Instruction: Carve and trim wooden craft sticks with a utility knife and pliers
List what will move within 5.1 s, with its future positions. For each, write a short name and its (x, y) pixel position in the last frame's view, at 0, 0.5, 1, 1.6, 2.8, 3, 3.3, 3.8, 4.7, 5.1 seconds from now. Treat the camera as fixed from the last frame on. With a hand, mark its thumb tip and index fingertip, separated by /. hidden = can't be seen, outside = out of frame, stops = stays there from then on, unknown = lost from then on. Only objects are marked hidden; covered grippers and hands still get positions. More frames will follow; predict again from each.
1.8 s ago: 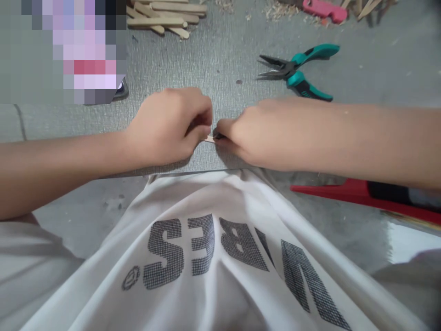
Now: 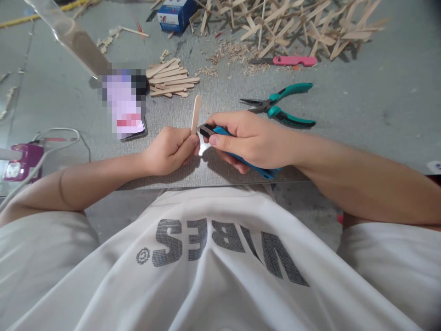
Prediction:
wooden craft stick: (195, 124) (194, 124) (197, 125) (203, 124) (197, 121) (197, 121) (198, 123) (200, 127) (202, 121) (210, 121)
blue and black utility knife: (233, 151) (232, 154) (229, 151) (224, 126) (227, 149) (229, 151) (230, 154) (235, 162) (231, 154) (234, 127)
left hand: (205, 135)/(190, 158) (203, 137)/(191, 160) (210, 140)/(193, 159) (199, 141)/(192, 157) (206, 131)/(193, 153) (202, 130)/(196, 151) (200, 134)/(187, 152) (203, 140)/(190, 152) (216, 136)/(193, 157) (211, 139)/(202, 156)
right hand: (196, 149)/(209, 147) (196, 152)/(204, 150) (196, 153)/(204, 148) (197, 132)/(206, 131) (201, 139)/(200, 140) (201, 138)/(200, 138) (197, 143)/(203, 141) (199, 145)/(208, 147) (196, 140)/(207, 146) (192, 133)/(214, 134)

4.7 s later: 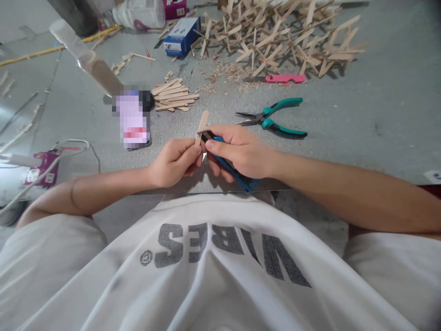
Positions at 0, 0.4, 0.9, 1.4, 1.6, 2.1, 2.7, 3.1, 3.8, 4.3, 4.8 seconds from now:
blue and black utility knife: (227, 163) (228, 139) (233, 130) (231, 132) (230, 133) (224, 152) (226, 160) (224, 157) (225, 158) (226, 162) (227, 168)
left hand: (213, 147)/(192, 165) (209, 150)/(201, 164) (216, 145)/(203, 160) (213, 137)/(203, 156) (213, 136)/(203, 155) (208, 135)/(199, 154) (206, 139)/(195, 160) (215, 136)/(198, 161) (214, 138)/(198, 162) (208, 139)/(198, 163) (202, 142)/(192, 160)
right hand: (195, 150)/(205, 156) (190, 144)/(211, 145) (201, 124)/(217, 123) (210, 139)/(211, 128) (215, 141)/(206, 127) (199, 146)/(210, 149) (195, 148)/(212, 150) (194, 146)/(212, 149) (197, 146)/(210, 149) (194, 145)/(210, 149) (197, 147)/(205, 147)

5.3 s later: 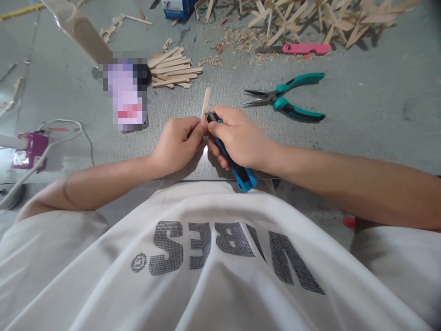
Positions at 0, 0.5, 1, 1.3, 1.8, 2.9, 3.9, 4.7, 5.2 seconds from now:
wooden craft stick: (204, 113) (204, 105) (204, 105) (204, 106) (203, 110) (201, 106) (204, 114) (203, 111) (203, 103)
blue and black utility knife: (231, 154) (229, 148) (235, 147) (235, 147) (236, 150) (237, 145) (237, 156) (237, 144) (236, 141)
left hand: (213, 119)/(191, 147) (221, 113)/(204, 136) (215, 113)/(203, 135) (212, 114)/(204, 135) (206, 120)/(197, 137) (213, 115)/(195, 137) (202, 130)/(198, 142) (211, 124)/(198, 142) (210, 115)/(200, 137)
right hand: (204, 128)/(208, 128) (196, 122)/(211, 123) (198, 127)/(207, 126) (197, 125)/(207, 127) (195, 131)/(209, 130) (196, 126)/(206, 130) (198, 137)/(212, 137) (197, 130)/(209, 136) (209, 123)/(209, 131)

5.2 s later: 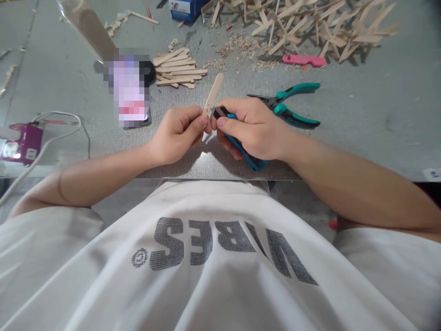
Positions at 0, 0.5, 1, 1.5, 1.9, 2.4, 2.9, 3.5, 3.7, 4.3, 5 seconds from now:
wooden craft stick: (209, 103) (211, 108) (214, 113) (210, 106) (209, 105) (211, 108) (212, 113) (213, 111) stops
blue and black utility knife: (238, 143) (238, 144) (237, 129) (249, 153) (242, 138) (238, 150) (242, 159) (243, 155) (244, 153) (239, 143) (239, 153)
left hand: (216, 115)/(203, 136) (216, 118)/(204, 138) (214, 126)/(204, 141) (215, 116)/(206, 135) (217, 112)/(206, 132) (217, 119)/(206, 138) (210, 127)/(198, 150) (225, 122)/(204, 146) (223, 120)/(206, 142) (219, 119)/(203, 143) (219, 122)/(205, 142)
right hand: (212, 123)/(213, 131) (211, 126)/(212, 133) (198, 118)/(219, 138) (201, 114)/(227, 132) (203, 118)/(228, 130) (208, 126)/(222, 137) (201, 129)/(223, 146) (200, 126)/(221, 142) (199, 123)/(220, 140) (199, 126)/(229, 135) (196, 122)/(222, 139)

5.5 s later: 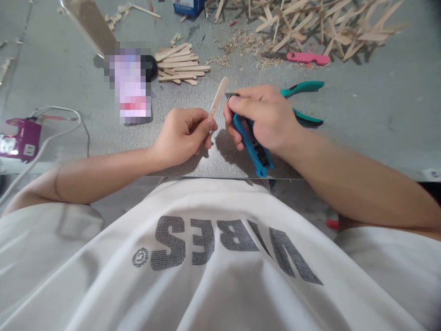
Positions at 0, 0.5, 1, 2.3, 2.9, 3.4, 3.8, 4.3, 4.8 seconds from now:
wooden craft stick: (214, 107) (214, 102) (216, 104) (218, 109) (212, 105) (211, 125) (210, 133) (209, 140) (209, 140)
blue and black utility knife: (249, 138) (242, 147) (245, 149) (242, 115) (259, 107) (248, 115) (228, 131) hidden hidden
left hand: (223, 118)/(211, 136) (226, 112)/(210, 135) (228, 114)/(211, 135) (230, 123)/(212, 142) (216, 114)/(209, 129) (200, 133)/(198, 145) (197, 139)/(195, 150) (198, 145)/(191, 156) (203, 147)/(192, 155)
right hand: (216, 105)/(228, 124) (204, 118)/(226, 135) (210, 121)/(225, 136) (217, 116)/(217, 116) (221, 101)/(239, 102) (236, 127)/(240, 123) (221, 134)/(223, 130) (219, 139)/(221, 140) (218, 138)/(224, 140)

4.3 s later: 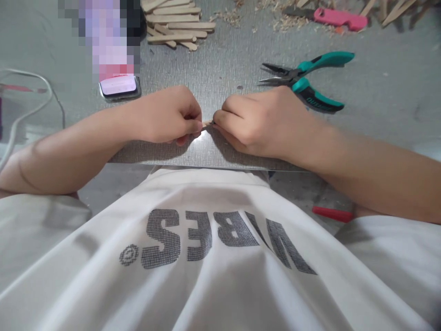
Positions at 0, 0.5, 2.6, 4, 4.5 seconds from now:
wooden craft stick: (207, 124) (207, 123) (210, 137) (210, 139) (221, 145)
blue and black utility knife: hidden hidden hidden (281, 62) (301, 35)
left hand: (194, 130)/(185, 142) (200, 132)/(187, 141) (197, 138)/(191, 146) (199, 140)/(189, 149) (208, 138)/(205, 150)

